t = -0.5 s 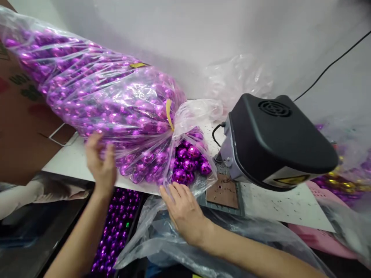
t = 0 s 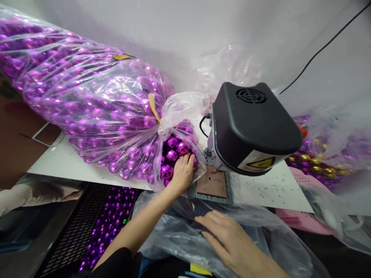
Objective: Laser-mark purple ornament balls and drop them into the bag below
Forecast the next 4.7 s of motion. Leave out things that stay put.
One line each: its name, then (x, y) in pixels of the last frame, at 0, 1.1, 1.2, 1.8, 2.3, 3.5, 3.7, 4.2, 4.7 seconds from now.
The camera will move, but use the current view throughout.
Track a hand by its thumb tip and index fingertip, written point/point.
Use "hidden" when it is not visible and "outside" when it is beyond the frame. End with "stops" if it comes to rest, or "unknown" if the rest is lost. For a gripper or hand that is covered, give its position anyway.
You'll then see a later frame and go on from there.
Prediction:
purple faceted ornament ball: (191, 161) (208, 187) (207, 185) (208, 176) (207, 173) (207, 174) (206, 173) (212, 177) (213, 177)
left hand: (192, 166)/(195, 155) (210, 186)/(209, 177) (209, 184)/(208, 177) (213, 181)/(208, 168) (210, 179)/(205, 167) (210, 178)/(205, 168) (210, 177)/(205, 167) (216, 183)/(212, 168) (217, 186)/(215, 171)
right hand: (204, 231)/(194, 221) (247, 202)/(236, 192) (248, 201)/(238, 191) (247, 196)/(237, 187) (258, 200)/(246, 191) (225, 222)/(215, 220) (227, 220)/(217, 217) (247, 214)/(235, 205) (328, 128)/(294, 122)

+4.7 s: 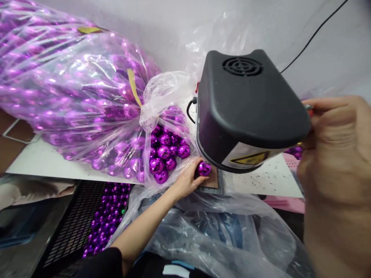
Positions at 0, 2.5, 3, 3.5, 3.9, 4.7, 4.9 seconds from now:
purple faceted ornament ball: (203, 168) (205, 171) (201, 222) stops
left hand: (207, 177)/(205, 162) (210, 176)/(208, 161) (205, 233)/(204, 205) (180, 169)/(184, 162) (172, 164)/(176, 160) (167, 162)/(172, 151) (169, 163)/(173, 154)

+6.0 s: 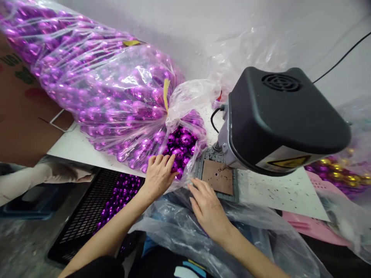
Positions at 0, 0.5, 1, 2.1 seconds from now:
purple faceted ornament ball: hidden (205, 179) (210, 170) (209, 170)
left hand: (177, 169)/(176, 155) (202, 170)/(209, 170) (210, 166)/(211, 161) (209, 169)/(209, 166)
right hand: (193, 197)/(186, 185) (248, 216)/(233, 194) (272, 201)/(258, 183) (297, 203)/(279, 184)

